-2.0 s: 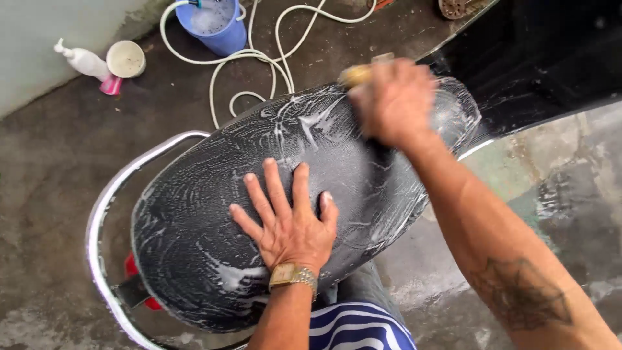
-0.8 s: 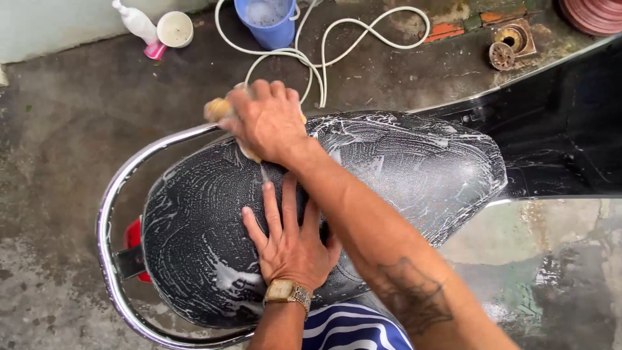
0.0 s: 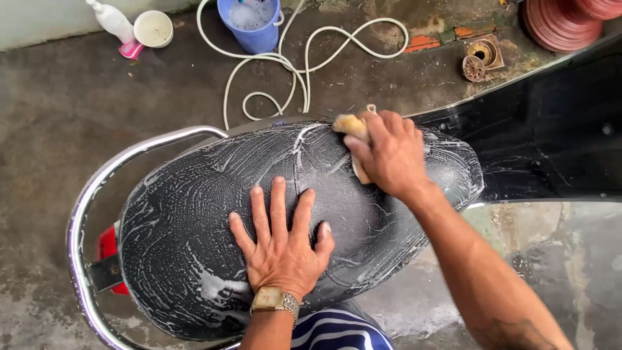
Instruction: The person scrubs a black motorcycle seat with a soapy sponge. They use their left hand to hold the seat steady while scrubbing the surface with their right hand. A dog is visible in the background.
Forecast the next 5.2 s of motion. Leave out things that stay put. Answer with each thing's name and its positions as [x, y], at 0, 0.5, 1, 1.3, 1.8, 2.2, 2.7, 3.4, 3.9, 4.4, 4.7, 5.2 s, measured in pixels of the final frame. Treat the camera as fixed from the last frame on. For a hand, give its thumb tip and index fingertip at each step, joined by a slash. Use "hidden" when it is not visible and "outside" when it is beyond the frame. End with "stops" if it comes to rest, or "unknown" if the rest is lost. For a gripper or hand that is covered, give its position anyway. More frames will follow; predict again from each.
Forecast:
yellow soapy sponge: [360, 139] [462, 131] [453, 152] [453, 144] [399, 127] [323, 116] [240, 118] [115, 210] [278, 103] [337, 124] [331, 135] [165, 174]
right hand: [354, 136]/[373, 116] [457, 128]/[473, 135] [457, 149]/[477, 136] [455, 150]/[474, 140] [395, 128]/[416, 122] [316, 121]/[333, 103] [220, 132]/[236, 109] [123, 226]/[113, 192] [265, 117]/[284, 100] [335, 124]/[352, 109] [324, 136]/[339, 110] [165, 195]/[166, 155]

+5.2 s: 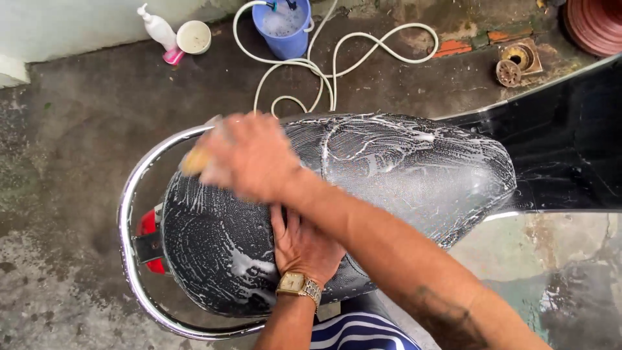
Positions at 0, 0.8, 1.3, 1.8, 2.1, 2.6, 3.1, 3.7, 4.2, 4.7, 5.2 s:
yellow soapy sponge: [206, 158] [159, 212] [155, 258] [188, 239] [181, 233] [187, 230] [170, 218] [186, 267] [168, 217] [219, 158] [177, 204]
left hand: [343, 220]/[335, 194] [350, 212]/[342, 188] [202, 322]/[207, 301] [222, 228]/[138, 223] [198, 238]/[143, 211] [176, 214]/[153, 189] [166, 217]/[135, 202] [185, 270]/[139, 263] [169, 222]/[143, 200] [207, 164]/[201, 129] [168, 214]/[145, 190]
right hand: [205, 177]/[207, 141] [155, 216]/[149, 186] [168, 271]/[144, 254] [248, 281]/[244, 184] [248, 269]/[258, 183] [248, 263]/[260, 180] [245, 259]/[258, 180] [249, 255]/[257, 182] [250, 256]/[258, 182] [248, 257]/[264, 179] [248, 255]/[264, 176]

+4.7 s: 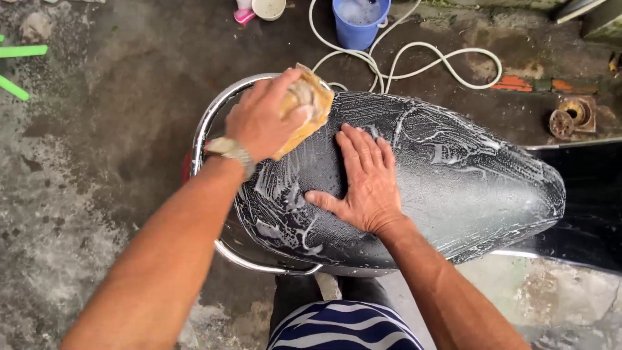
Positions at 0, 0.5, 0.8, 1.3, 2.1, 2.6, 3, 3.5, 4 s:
yellow soapy sponge: [302, 105] [253, 136] [258, 194] [250, 177] [374, 97] [388, 119] [300, 132] [322, 226] [340, 242]
left hand: [293, 106]/[294, 74] [246, 141]/[229, 114] [257, 196]/[231, 170] [257, 181]/[231, 152] [381, 110]/[369, 72] [387, 111]/[385, 86] [305, 143]/[290, 117] [338, 237]/[306, 224] [343, 249]/[313, 240]
right hand: [308, 199]/[339, 135] [310, 196]/[340, 133] [310, 190]/[338, 134] [412, 168]/[437, 151] [499, 167]/[542, 184] [499, 170]/[544, 186] [499, 163]/[543, 174] [490, 164]/[534, 170] [479, 166]/[519, 170]

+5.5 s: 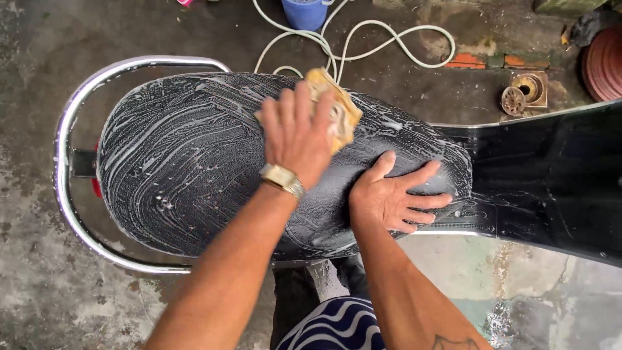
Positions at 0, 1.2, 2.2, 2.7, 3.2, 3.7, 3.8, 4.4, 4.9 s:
yellow soapy sponge: [328, 112] [451, 173] [439, 161] [469, 174] [418, 140] [390, 118] [382, 121] [358, 116] [327, 80]
left hand: [324, 120]/[326, 94] [404, 239]/[360, 162] [392, 230]/[355, 157] [391, 233]/[353, 158] [391, 230]/[353, 158] [390, 231]/[352, 158] [390, 232]/[353, 158] [366, 192]/[366, 149] [380, 239]/[356, 165]
right hand: [393, 156]/[435, 167] [474, 149]/[477, 148] [463, 133]/[467, 133] [488, 156]/[485, 157] [426, 115]/[438, 116] [391, 98]/[401, 96] [385, 94]/[397, 94] [358, 86]/[369, 84] [326, 58]/[338, 58]

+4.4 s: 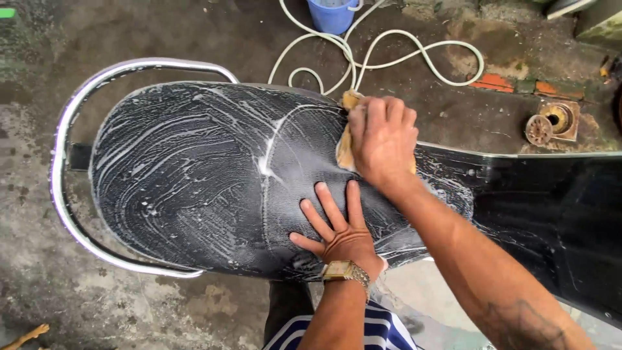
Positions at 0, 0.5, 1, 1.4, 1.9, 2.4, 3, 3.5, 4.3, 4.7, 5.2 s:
yellow soapy sponge: [355, 136] [326, 98] [267, 113] [392, 145] [461, 233] [432, 199] [395, 143] [346, 126] [306, 101] [269, 112] [257, 103]
left hand: [351, 218]/[353, 176] [361, 265]/[348, 184] [365, 218]/[336, 187] [382, 268]/[346, 181] [381, 267]/[344, 180] [370, 262]/[340, 179] [370, 263]/[342, 181] [369, 265]/[345, 182] [370, 223]/[341, 185] [361, 207]/[344, 182] [363, 197]/[347, 176]
right hand: [358, 107]/[371, 104] [325, 76]/[339, 75] [258, 88]/[274, 81] [401, 119]/[413, 129] [487, 222]/[473, 224] [457, 182]/[468, 182] [396, 124]/[410, 131] [348, 98]/[361, 101] [301, 77]/[317, 78] [260, 89]/[278, 82] [248, 81]/[267, 77]

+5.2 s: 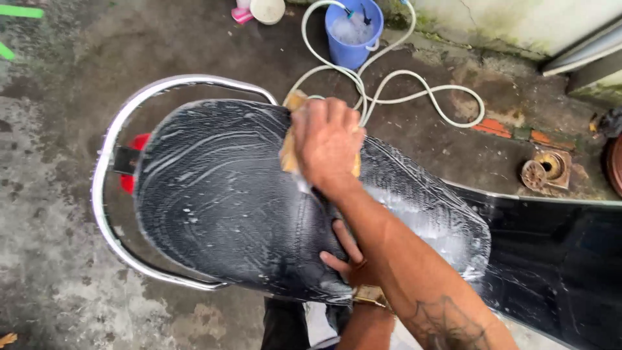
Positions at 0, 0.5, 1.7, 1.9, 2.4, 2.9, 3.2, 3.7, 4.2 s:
yellow soapy sponge: [301, 136] [310, 130] [226, 112] [235, 127] [229, 195] [145, 209] [166, 242] [127, 205] [183, 268]
left hand: [392, 233]/[379, 211] [250, 222]/[224, 195] [236, 214]/[218, 210] [234, 212]/[216, 203] [226, 226]/[200, 193] [201, 218]/[166, 189] [200, 245]/[165, 214] [169, 201]/[127, 174] [233, 251]/[179, 240]
right hand: [298, 116]/[313, 113] [318, 105]/[334, 111] [218, 98]/[235, 92] [228, 119]/[239, 106] [242, 218]/[240, 178] [313, 279]/[370, 208] [308, 281]/[372, 208] unknown

